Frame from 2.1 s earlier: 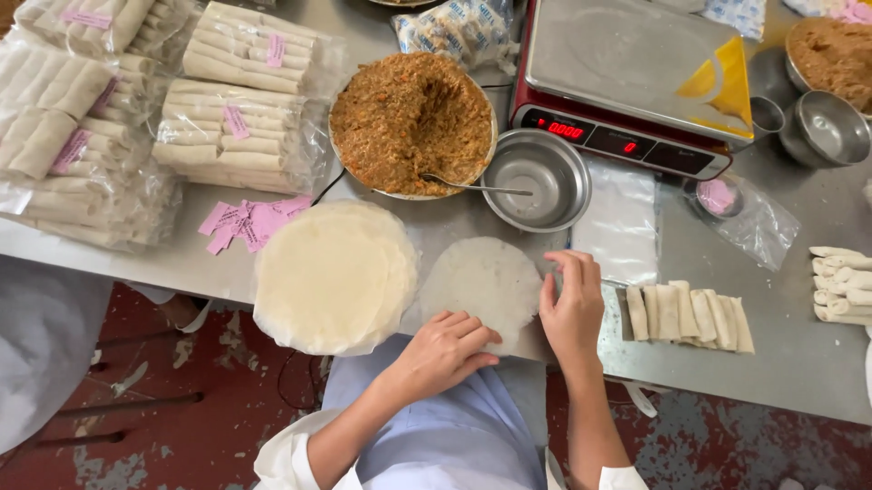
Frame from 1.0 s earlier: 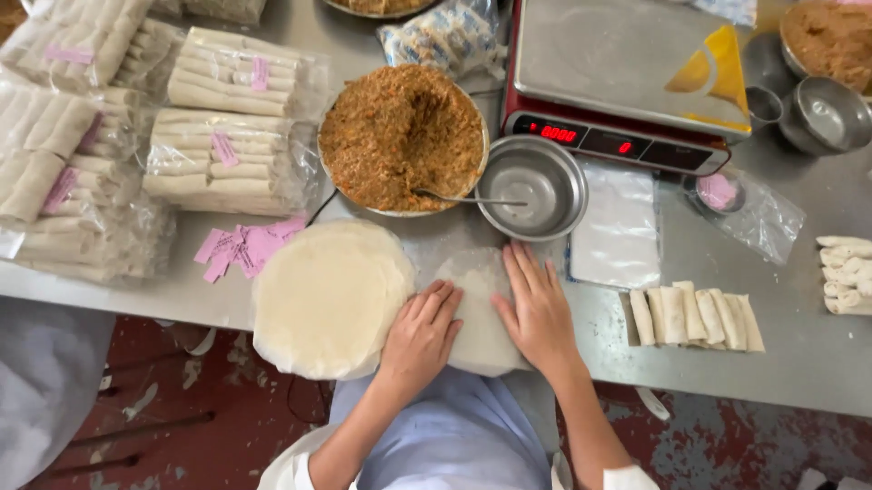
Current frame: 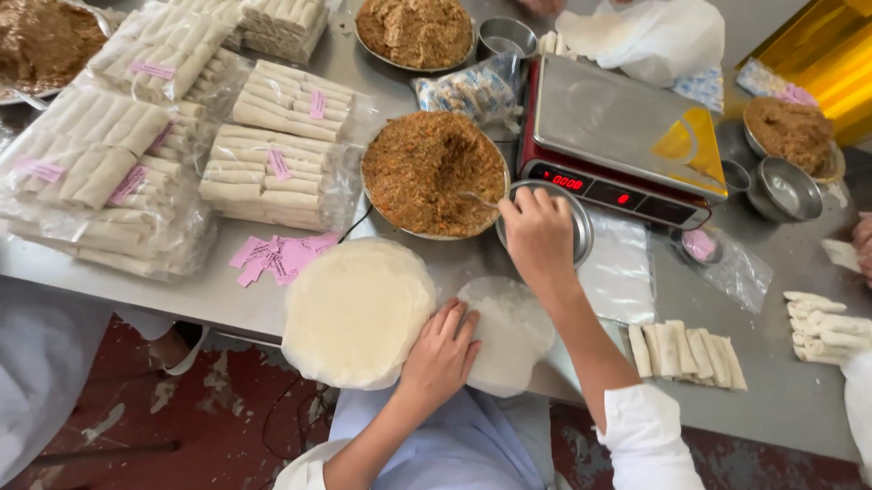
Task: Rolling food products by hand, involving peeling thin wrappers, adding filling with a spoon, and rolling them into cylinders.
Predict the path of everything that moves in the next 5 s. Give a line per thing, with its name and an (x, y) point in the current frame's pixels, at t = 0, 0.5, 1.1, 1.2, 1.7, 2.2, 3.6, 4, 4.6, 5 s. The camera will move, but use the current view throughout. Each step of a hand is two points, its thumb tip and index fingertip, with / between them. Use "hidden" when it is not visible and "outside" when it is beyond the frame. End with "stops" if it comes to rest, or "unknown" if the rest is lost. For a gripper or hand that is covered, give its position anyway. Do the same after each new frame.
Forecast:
metal fork: (488, 204) (503, 208) (542, 282) (542, 325) (545, 354) (572, 354) (502, 235) stops
left hand: (480, 343)/(475, 315) (478, 342)/(475, 315) (476, 390)/(483, 376) (465, 381)/(480, 378) (472, 377)/(479, 378) (468, 378)/(477, 379) (481, 361)/(475, 351) (472, 355)/(474, 337) (446, 335)/(452, 335) (489, 349)/(492, 341)
right hand: (513, 211)/(511, 221) (507, 213)/(517, 220) (560, 298)/(557, 304) (555, 339)/(551, 334) (569, 354)/(566, 353) (592, 357)/(586, 352) (495, 361)/(499, 353) (513, 362)/(519, 337) (539, 351)/(532, 344) (503, 346)/(513, 327)

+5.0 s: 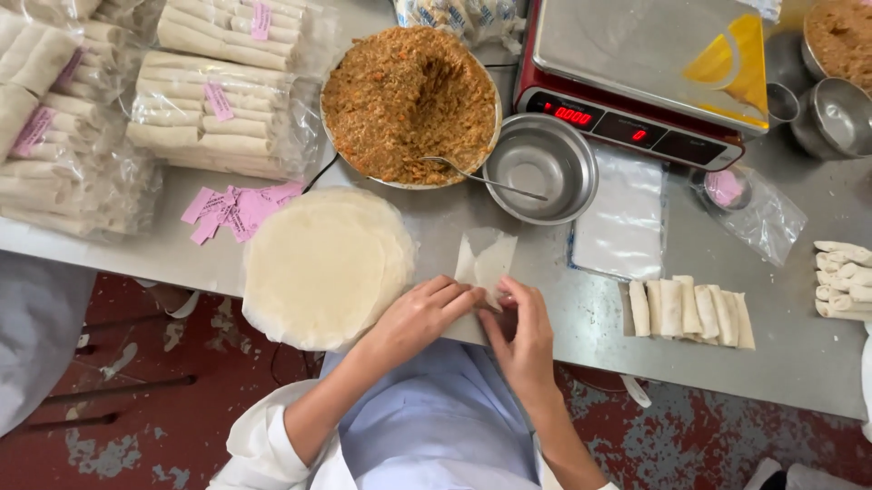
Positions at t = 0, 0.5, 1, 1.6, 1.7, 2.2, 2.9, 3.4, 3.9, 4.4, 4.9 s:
thin spring roll wrapper: (485, 278) (479, 272) (480, 266) (481, 257) (483, 254) (485, 244) (488, 225) (491, 310) (756, 305) (702, 293) (726, 315)
left hand: (471, 305)/(474, 295) (466, 301)/(468, 299) (474, 277)/(465, 272) (459, 269)/(465, 254) (466, 266)/(466, 258) (465, 251)/(470, 239) (471, 242)/(480, 217) (460, 320)/(481, 300) (455, 329)/(470, 307) (305, 263)/(302, 242) (313, 215)/(300, 206)
right hand: (486, 302)/(497, 281) (480, 304)/(476, 293) (485, 280)/(484, 276) (494, 261)/(493, 263) (493, 266)/(492, 263) (502, 244)/(491, 240) (497, 230)/(486, 214) (501, 325)/(499, 309) (752, 321)/(757, 314) (702, 322)/(740, 297) (586, 290)/(581, 283)

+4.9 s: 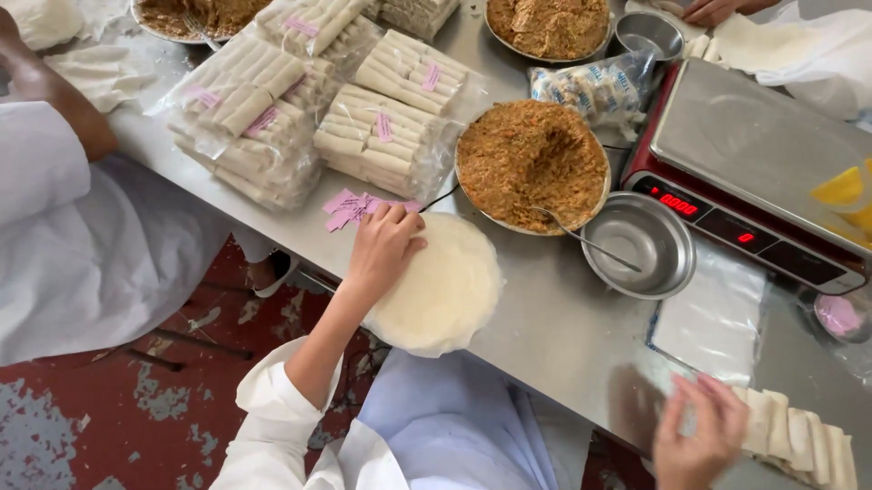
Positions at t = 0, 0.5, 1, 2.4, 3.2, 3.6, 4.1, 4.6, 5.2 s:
metal fork: (586, 241) (586, 241) (586, 241) (586, 241) (586, 241) (586, 241) (586, 241) (586, 241) (587, 204)
thin spring roll wrapper: hidden (427, 280) (435, 272) (558, 344) (552, 337) (545, 336) (563, 335) (547, 335) (557, 336)
left hand: (420, 239)/(413, 229) (420, 227)/(410, 229) (417, 235)/(418, 237) (533, 308)/(542, 304) (531, 328)/(534, 305) (528, 327)/(533, 305) (530, 327)/(534, 297) (519, 320)/(533, 284) (530, 329)/(540, 288)
right hand: (661, 376)/(657, 368) (451, 272)/(473, 229) (454, 261)/(453, 260) (597, 323)/(611, 309) (563, 312)/(565, 287) (557, 326)/(565, 296) (601, 293)/(615, 276) (588, 329)/(596, 302) (608, 221)/(606, 213)

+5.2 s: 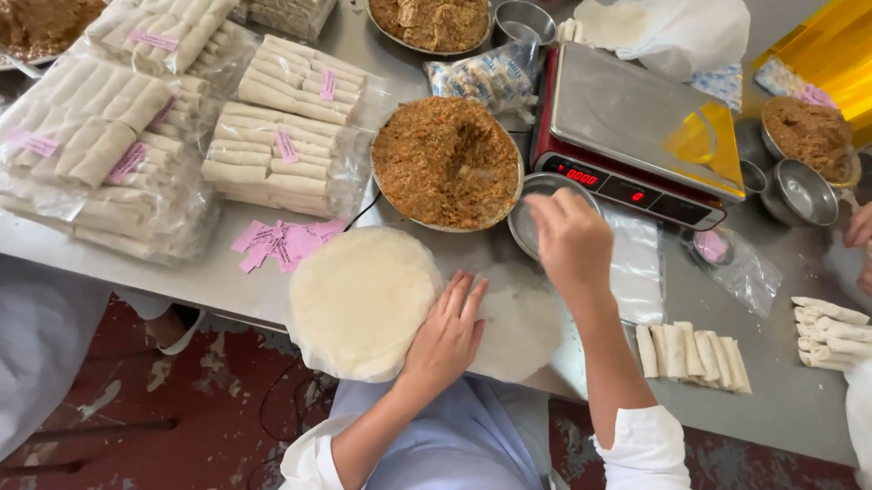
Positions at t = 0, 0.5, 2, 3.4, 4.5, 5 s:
metal fork: (512, 193) (482, 209) (534, 345) (577, 340) (536, 246) (563, 345)
left hand: (483, 323)/(485, 281) (484, 325)/(486, 287) (488, 374)/(487, 365) (491, 373)/(488, 368) (488, 360)/(484, 369) (487, 362)/(484, 370)
right hand: (534, 207)/(530, 200) (486, 216)/(485, 214) (560, 352)/(546, 335) (599, 342)/(592, 331) (563, 268)/(556, 260) (591, 361)/(582, 351)

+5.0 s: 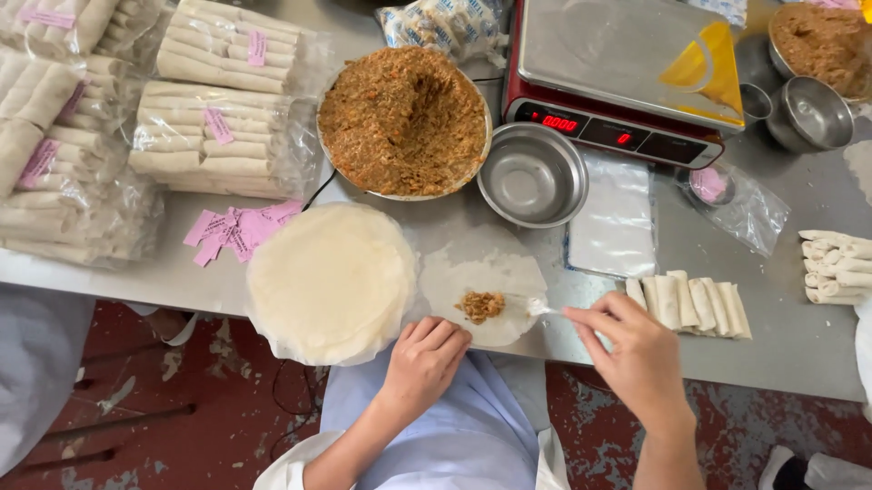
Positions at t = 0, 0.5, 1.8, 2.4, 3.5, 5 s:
metal fork: (545, 309) (450, 167) (454, 191) stops
thin spring roll wrapper: (482, 287) (488, 288) (491, 279) (486, 283) (491, 273) (496, 257)
left hand: (463, 335)/(461, 343) (477, 316)/(468, 321) (478, 292)/(470, 286) (452, 307)/(456, 289) (482, 305)/(480, 295) (477, 268)/(477, 255)
right hand: (572, 325)/(561, 315) (474, 171)/(464, 179) (484, 303)/(488, 291) (509, 316)/(511, 286) (493, 296)/(491, 291) (503, 266)/(501, 255)

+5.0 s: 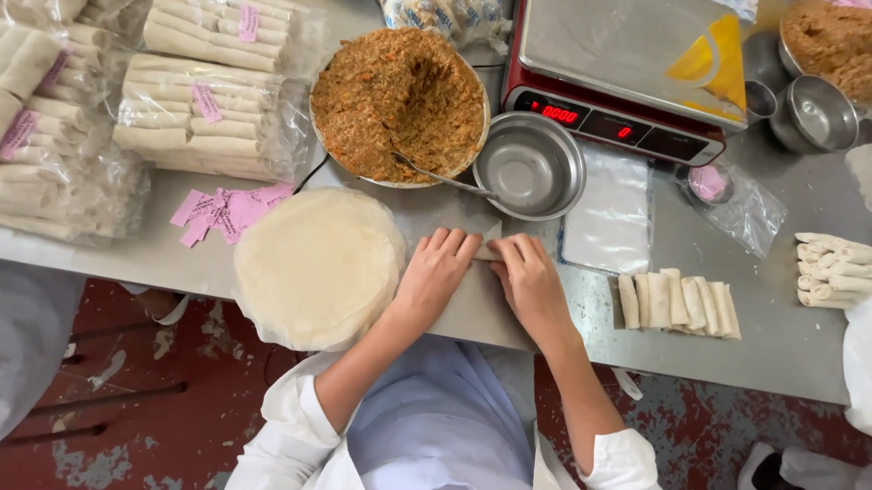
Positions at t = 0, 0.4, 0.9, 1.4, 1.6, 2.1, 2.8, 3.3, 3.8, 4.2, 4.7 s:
thin spring roll wrapper: (485, 250) (487, 235) (491, 268) (489, 322) (514, 354) (723, 299) (738, 319) stops
thin spring roll wrapper: hidden hidden hidden hidden hidden hidden (332, 277) (321, 277) (482, 298) (480, 284) (485, 282)
left hand: (467, 260)/(468, 247) (472, 241)/(475, 236) (475, 273)/(477, 255) (480, 343)/(480, 311) (509, 368)/(513, 337) (531, 362)/(541, 347) (357, 252)/(341, 216) (359, 248)/(339, 241) (454, 275)/(447, 263) (444, 315)/(438, 307) (436, 295)/(434, 264)
right hand: (493, 259)/(491, 248) (498, 241)/(492, 230) (497, 268)/(497, 263) (489, 337)/(495, 310) (549, 350)/(543, 334) (737, 320)/(751, 306) (648, 319)/(657, 313) (377, 300)/(395, 242) (520, 265)/(513, 272) (488, 352)/(488, 323) (492, 211)/(497, 196)

